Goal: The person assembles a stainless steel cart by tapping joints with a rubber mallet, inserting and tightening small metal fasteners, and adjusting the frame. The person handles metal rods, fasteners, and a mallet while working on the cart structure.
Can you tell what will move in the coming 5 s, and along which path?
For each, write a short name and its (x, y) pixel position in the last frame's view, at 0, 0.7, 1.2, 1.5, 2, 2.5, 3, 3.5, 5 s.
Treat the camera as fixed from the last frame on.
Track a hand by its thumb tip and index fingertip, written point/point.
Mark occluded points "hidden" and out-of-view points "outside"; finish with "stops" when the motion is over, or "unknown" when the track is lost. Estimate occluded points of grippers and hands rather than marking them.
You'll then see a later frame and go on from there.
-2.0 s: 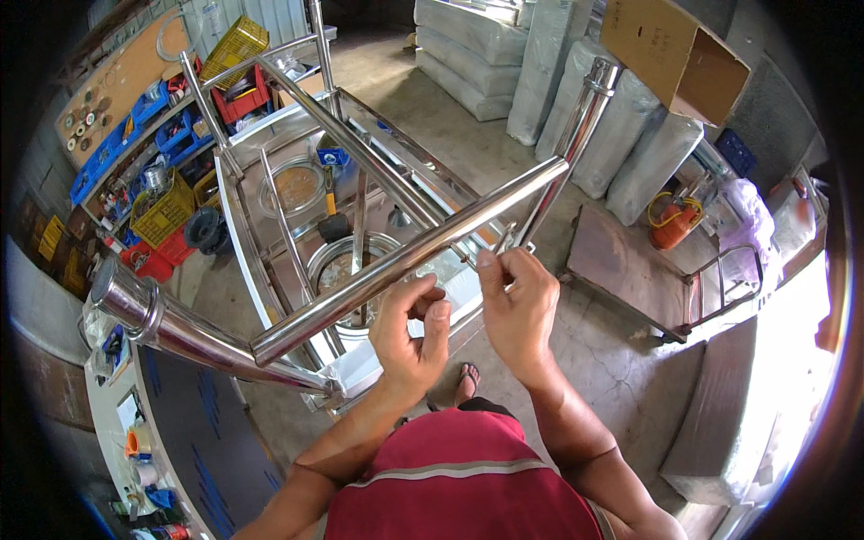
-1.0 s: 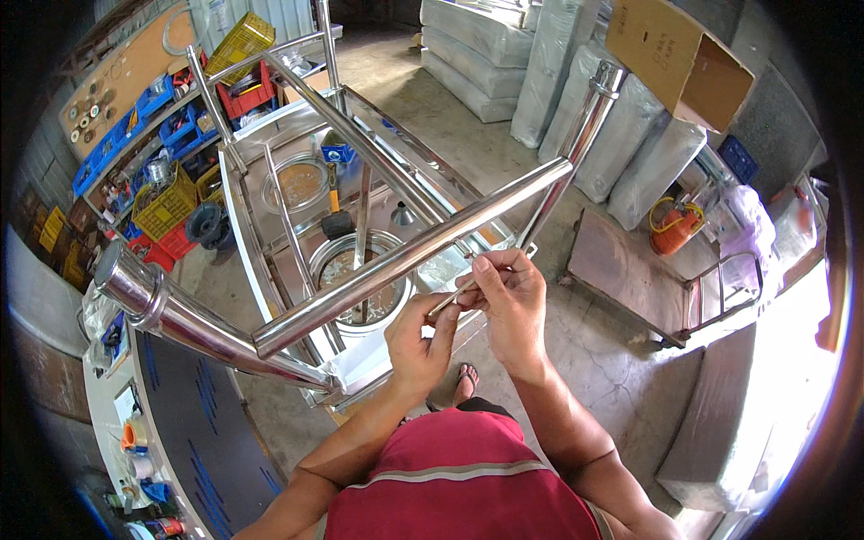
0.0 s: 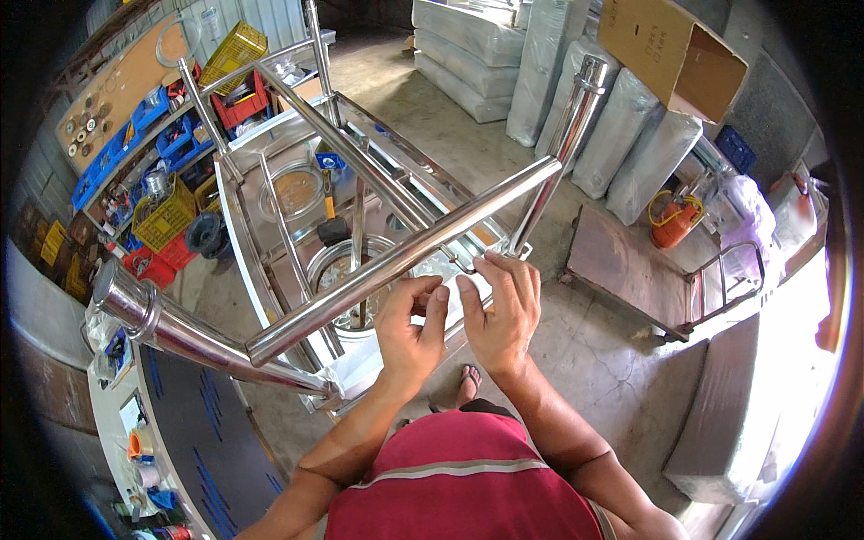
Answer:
metal hex key: (464, 269) (444, 280) (456, 268) (450, 277) (451, 280) (478, 243) (467, 267) (442, 284) (451, 265)
left hand: (442, 292)/(436, 283) (437, 291)/(427, 282) (444, 287)/(438, 273) (430, 293)/(428, 282) (430, 306)/(425, 297) (447, 288)/(424, 266) (446, 299)/(438, 286) (434, 297)/(426, 281) (444, 282)/(435, 265)
right hand: (466, 277)/(480, 264) (461, 286)/(469, 272) (469, 262)/(504, 237) (457, 288)/(474, 274) (442, 289)/(449, 299) (473, 258)/(476, 265) (462, 280)/(478, 261) (462, 276)/(467, 267) (463, 279)/(471, 266)

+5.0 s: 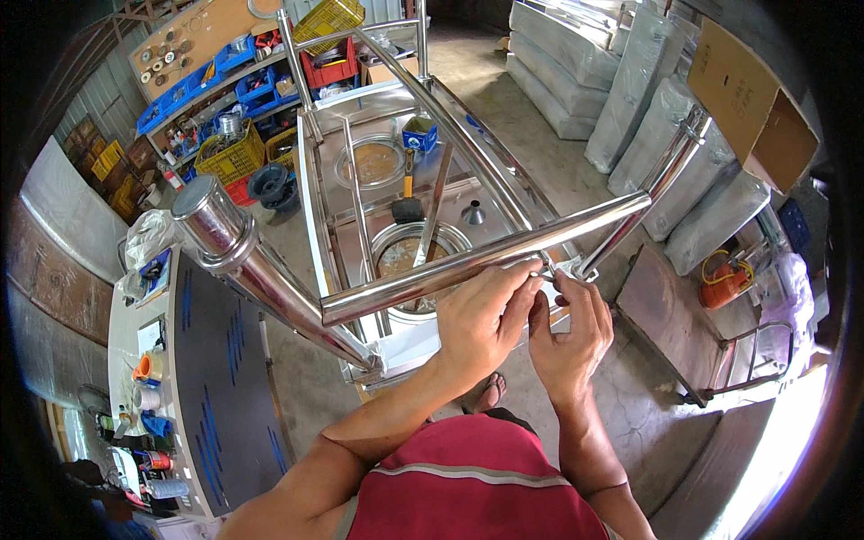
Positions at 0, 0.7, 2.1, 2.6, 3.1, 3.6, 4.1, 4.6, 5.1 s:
metal hex key: (543, 271) (555, 270) (549, 275) (524, 297) (549, 266) (554, 268) (521, 289) (545, 275) (529, 287)
left hand: (533, 286)/(531, 268) (540, 295)/(537, 278) (530, 299)/(524, 285) (512, 306)/(507, 298) (535, 286)/(530, 270) (530, 302)/(525, 289) (510, 300)/(504, 289) (528, 294)/(522, 281) (514, 302)/(508, 294)
right hand: (548, 287)/(559, 277) (567, 283)/(577, 270) (560, 278)/(577, 271) (549, 268)/(531, 290) (553, 280)/(555, 283) (558, 279)/(570, 269) (545, 278)/(552, 275) (562, 260)/(555, 271) (536, 280)/(543, 285)

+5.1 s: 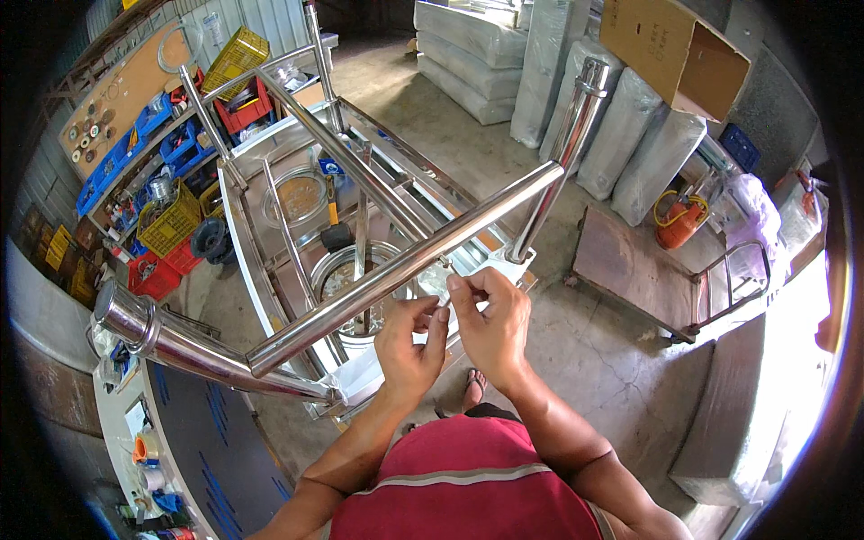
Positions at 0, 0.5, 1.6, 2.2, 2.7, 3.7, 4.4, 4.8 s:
metal hex key: (448, 292) (446, 283) (427, 300) (461, 269) (465, 273) (474, 263) (457, 291) (481, 258)
left hand: (438, 310)/(430, 303) (426, 290)/(412, 277) (433, 307)/(424, 300) (452, 306)/(445, 292) (442, 306)/(436, 294) (454, 269)/(472, 264) (460, 266)/(476, 261) (464, 259)/(468, 272)
right hand: (452, 284)/(463, 286) (453, 291)/(462, 275) (455, 272)/(445, 279) (481, 259)/(516, 224) (473, 292)/(481, 282) (485, 279)/(482, 252) (466, 279)/(459, 298) (494, 265)/(500, 241)

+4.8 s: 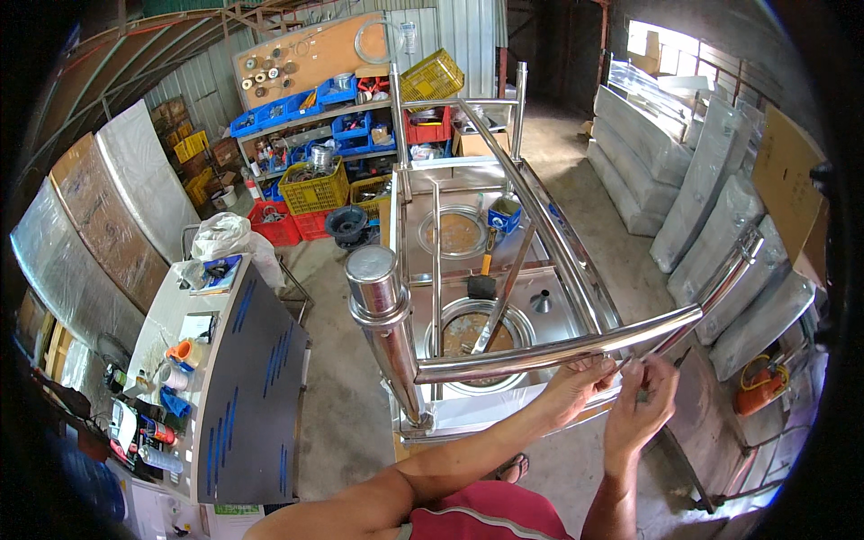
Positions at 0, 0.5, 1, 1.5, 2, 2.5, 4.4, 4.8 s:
metal hex key: (622, 363) (613, 375) (591, 380) (626, 364) (596, 375) (625, 357) (598, 384) (600, 375)
left hand: (608, 359)/(605, 371) (604, 363)/(606, 363) (599, 365)/(608, 362) (597, 362)/(604, 357) (596, 361)/(600, 371) (597, 361)/(603, 354) (589, 370)/(599, 371) (582, 362)/(597, 361)
right hand: (631, 373)/(644, 356) (619, 380)/(626, 369) (571, 399)/(581, 395) (635, 361)/(646, 352) (590, 383)/(605, 376) (620, 363)/(634, 355) (604, 390)/(614, 378) (629, 389)/(634, 375)

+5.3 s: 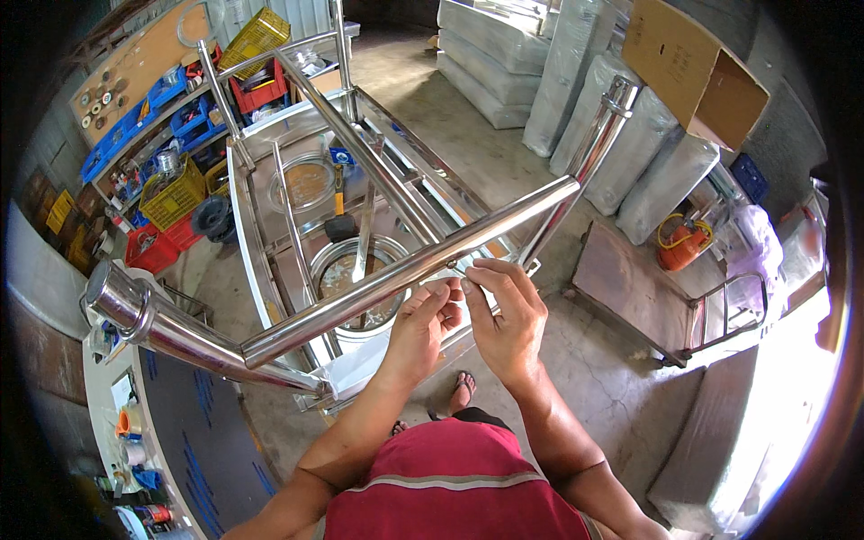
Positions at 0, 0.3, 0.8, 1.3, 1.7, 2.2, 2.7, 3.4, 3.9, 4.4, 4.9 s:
metal hex key: (459, 270) (468, 265) (440, 302) (497, 251) (463, 268) (455, 284) (448, 299) (439, 296) hidden hidden hidden
left hand: (441, 287)/(454, 285) (424, 289)/(438, 291) (417, 282)/(441, 284) (437, 275)/(461, 275) (448, 272)/(453, 269) (417, 292)/(438, 292) (440, 302)/(450, 316) (419, 318)/(413, 307) (502, 260)/(485, 245) (437, 330)/(433, 311) (424, 336)/(424, 337)
right hand: (471, 284)/(475, 271) (470, 281)/(472, 273) (454, 289)/(465, 270) (479, 250)/(464, 279) (466, 271)/(473, 256) (452, 271)/(457, 298) (457, 263)/(451, 293) (448, 300)/(463, 278) (487, 267)/(460, 275) (466, 287)/(485, 263) (451, 278)/(470, 286)

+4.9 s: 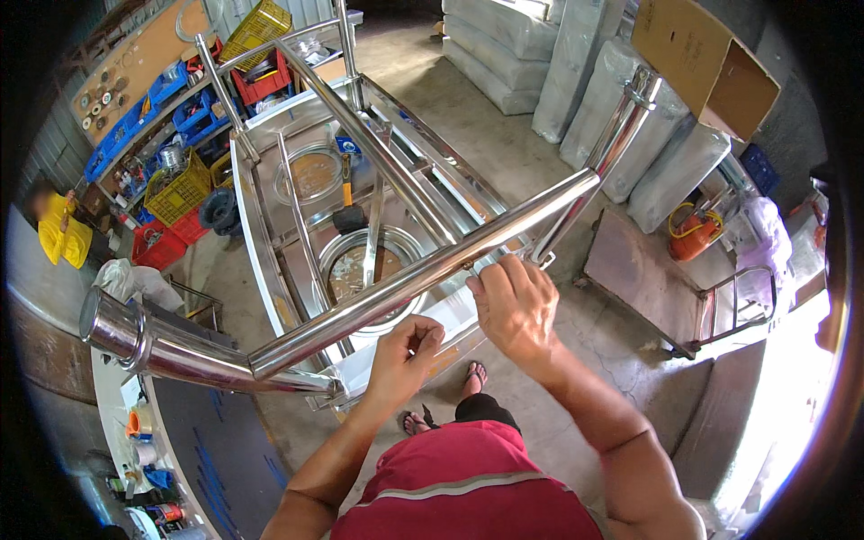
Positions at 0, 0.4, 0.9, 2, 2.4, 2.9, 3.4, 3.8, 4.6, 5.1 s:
left hand: (438, 335)/(438, 335) (455, 316)/(460, 303) (457, 298)/(454, 330) (477, 271)/(460, 300) (474, 267)/(457, 295) (487, 402)/(478, 402) (600, 350)/(589, 352) (611, 278)/(604, 279) (462, 145)/(455, 145) (384, 219)/(369, 218)
right hand: (467, 278)/(488, 286) (483, 267)/(463, 300) (492, 258)/(473, 291) (498, 259)/(468, 274) (498, 259)/(468, 261) (594, 328)/(581, 347) (633, 310)/(622, 323) (628, 248)/(621, 260) (519, 133)/(516, 137) (419, 68)/(417, 73)

